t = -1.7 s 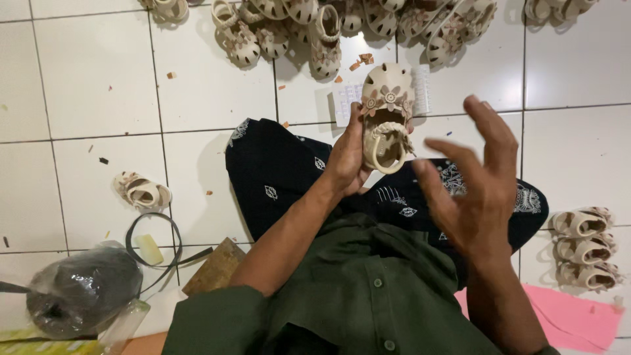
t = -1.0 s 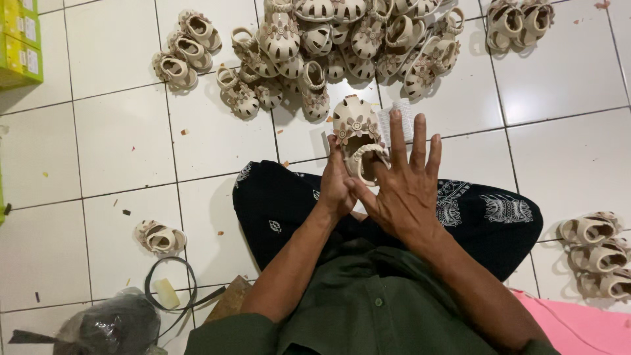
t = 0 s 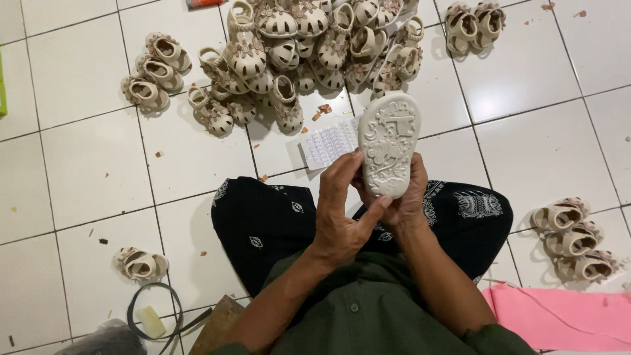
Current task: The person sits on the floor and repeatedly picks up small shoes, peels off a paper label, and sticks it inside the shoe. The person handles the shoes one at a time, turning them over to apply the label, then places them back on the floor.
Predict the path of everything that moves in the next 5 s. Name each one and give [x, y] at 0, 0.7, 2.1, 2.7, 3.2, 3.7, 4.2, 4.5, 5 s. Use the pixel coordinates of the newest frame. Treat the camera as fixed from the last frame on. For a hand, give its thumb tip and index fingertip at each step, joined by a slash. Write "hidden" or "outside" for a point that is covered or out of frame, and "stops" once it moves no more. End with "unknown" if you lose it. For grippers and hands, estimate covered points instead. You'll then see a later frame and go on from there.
cream flowered toddler sandal: [388, 146] [374, 151] [519, 28] stops
cream flowered toddler sandal: [386, 75] [386, 75] [386, 75] [394, 79] [364, 150] [346, 179] [354, 168] [354, 168] [267, 163]
left hand: [389, 201]/[359, 153] [385, 198]/[356, 153] [327, 186]/[317, 169] [325, 193]/[319, 180] [343, 155]/[336, 127] [303, 142]/[326, 108] [315, 122]/[351, 114] [315, 123]/[345, 110] [219, 149]/[272, 135]
right hand: [406, 152]/[376, 145] [397, 155]/[364, 149] [415, 58]/[422, 50] [415, 56]/[416, 51] [403, 142]/[410, 131] [391, 170]/[355, 166] [383, 165]/[336, 177] [378, 165]/[336, 175] [331, 155]/[338, 142]

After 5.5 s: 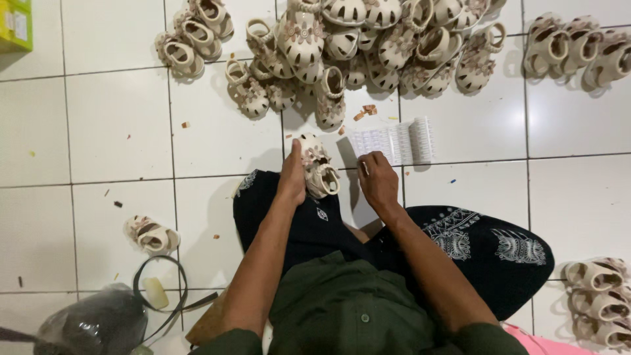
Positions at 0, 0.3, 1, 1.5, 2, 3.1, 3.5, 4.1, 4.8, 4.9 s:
cream flowered toddler sandal: [317, 166] [327, 159] [327, 161] [327, 161] [327, 161] [324, 157] [342, 187] [377, 191] [384, 186] [380, 180]
curled white sheet of labels: [391, 144] [404, 145] [390, 162] [458, 135] [430, 140] [416, 149] stops
small printed sticker label: hidden hidden hidden hidden [445, 158] [392, 165] [370, 168] [395, 205] hidden hidden
left hand: [295, 143]/[312, 147] [325, 140]/[321, 143] [380, 168]/[391, 174] [455, 154]/[466, 160] [423, 140]/[427, 153] [283, 160]/[294, 155] [316, 167]/[355, 173] [346, 172]/[391, 178] [351, 171]/[396, 168] [350, 166]/[393, 166]
right hand: [359, 163]/[361, 160] [385, 170]/[385, 163] [398, 192]/[409, 180] [480, 174]/[498, 168] [450, 159]/[453, 155] [325, 165]/[330, 133] [368, 208]/[379, 173] [451, 204]/[405, 207] [395, 213]/[393, 197] [395, 211]/[394, 197]

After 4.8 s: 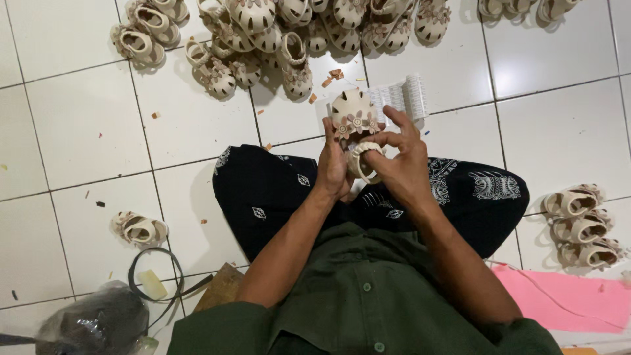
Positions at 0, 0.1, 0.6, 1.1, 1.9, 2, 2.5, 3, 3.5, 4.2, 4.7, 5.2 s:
cream flowered toddler sandal: [357, 134] [352, 130] [350, 134] [346, 134] [344, 135] [344, 136] [343, 134] [344, 127] [345, 125] [343, 128] [333, 125] [339, 126]
left hand: [321, 122]/[365, 115] [321, 118]/[363, 114] [318, 121]/[366, 123] [316, 122]/[360, 122] [313, 124]/[349, 117] [312, 126]/[348, 119] [313, 125]/[345, 120] [312, 117]/[349, 112] [312, 115]/[354, 109] [312, 119]/[346, 112] [297, 115]/[349, 113] [303, 113]/[352, 108]
right hand: [369, 153]/[365, 140] [366, 149]/[366, 139] [390, 110]/[362, 139] [384, 112]/[362, 134] [377, 116]/[357, 127] [377, 118]/[356, 127] [354, 129]/[362, 170] [381, 122]/[362, 136] [360, 146]/[358, 136] [361, 148]/[355, 135] [381, 167]/[387, 147] [326, 173]/[352, 152]

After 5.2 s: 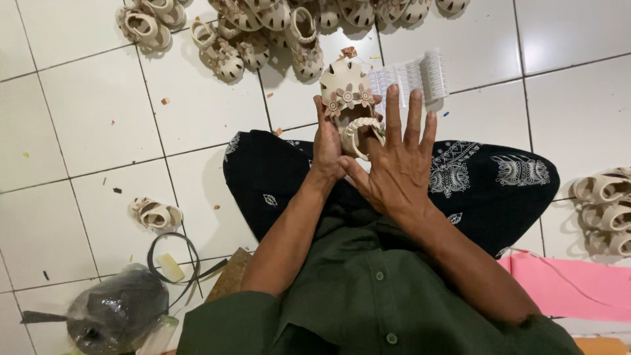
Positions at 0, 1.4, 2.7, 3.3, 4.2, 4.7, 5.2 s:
cream flowered toddler sandal: [352, 108] [359, 115] [136, 60] [136, 55] stops
cream flowered toddler sandal: outside outside outside outside [389, 114] [394, 118] [312, 106]
left hand: [314, 96]/[366, 89] [318, 96]/[387, 90] [142, 59]/[128, 74] [183, 57]/[175, 56] [362, 92]/[358, 48] [372, 102]/[361, 52] [302, 95]/[320, 90]
right hand: [339, 159]/[366, 136] [373, 174]/[411, 134] [346, 139]/[346, 119] outside [390, 109]/[360, 110] [392, 107]/[362, 112] [341, 129]/[338, 124]

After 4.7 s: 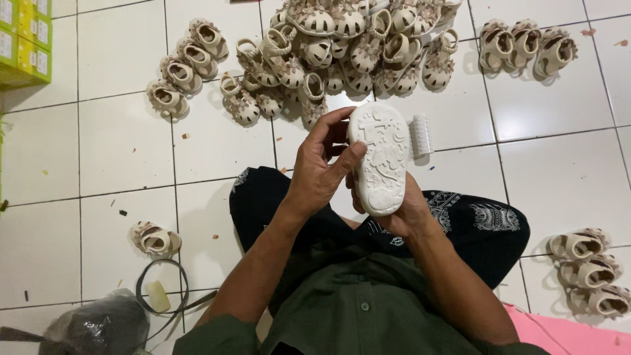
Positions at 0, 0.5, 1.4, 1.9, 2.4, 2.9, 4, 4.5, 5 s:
cream flowered toddler sandal: [380, 160] [315, 153] [265, 196] stops
curled white sheet of labels: [418, 137] [418, 137] [378, 136] [341, 175] [354, 162] [361, 164] [374, 158] [384, 157] [366, 153]
left hand: [363, 147]/[357, 111] [308, 140]/[323, 139] [271, 174]/[250, 163] [329, 159]/[345, 167] [343, 171]/[361, 173] [357, 165]/[374, 170] [371, 162]/[387, 165] [383, 149]/[393, 157] [346, 150]/[343, 148]
right hand: [380, 156]/[357, 157] [338, 171]/[336, 167] [360, 153]/[363, 150] [358, 192]/[366, 181] [370, 186]/[379, 170] [380, 180]/[390, 169] [392, 176]/[402, 168] [403, 175]/[410, 170] [409, 167]/[406, 163]

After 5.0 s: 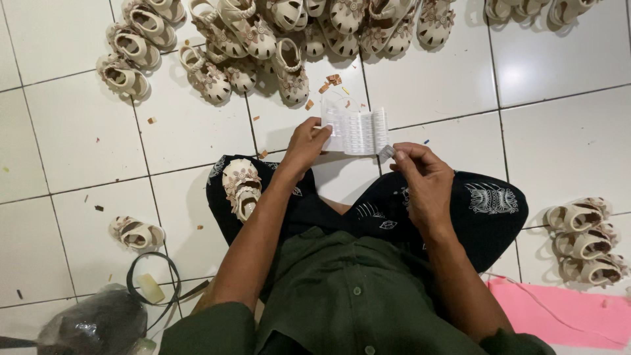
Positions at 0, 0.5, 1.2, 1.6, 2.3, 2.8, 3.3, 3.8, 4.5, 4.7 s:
cream flowered toddler sandal: [243, 189] [243, 189] [243, 189] [243, 189] [243, 189] [251, 189] [313, 175] [333, 161] [330, 152] [327, 151]
curled white sheet of labels: [353, 130] [334, 132] stops
small printed sticker label: [386, 152] [365, 155] [365, 165] [366, 164] [401, 121] [346, 157] [357, 154] hidden hidden hidden
left hand: [330, 130]/[327, 126] [358, 163]/[355, 154] [359, 171]/[355, 170] [358, 167]/[357, 165] [353, 168]/[347, 155] [252, 184]/[232, 192] [286, 152]/[327, 153] [292, 138]/[348, 138] [291, 137]/[341, 133] [289, 135]/[338, 132]
right hand: [399, 154]/[395, 148] [376, 157]/[372, 152] [373, 162]/[374, 156] [376, 164]/[376, 161] [376, 163]/[402, 126] [358, 161]/[351, 157] [368, 169]/[357, 169] [342, 193]/[346, 174] [349, 176]/[344, 159] [349, 173]/[340, 157]

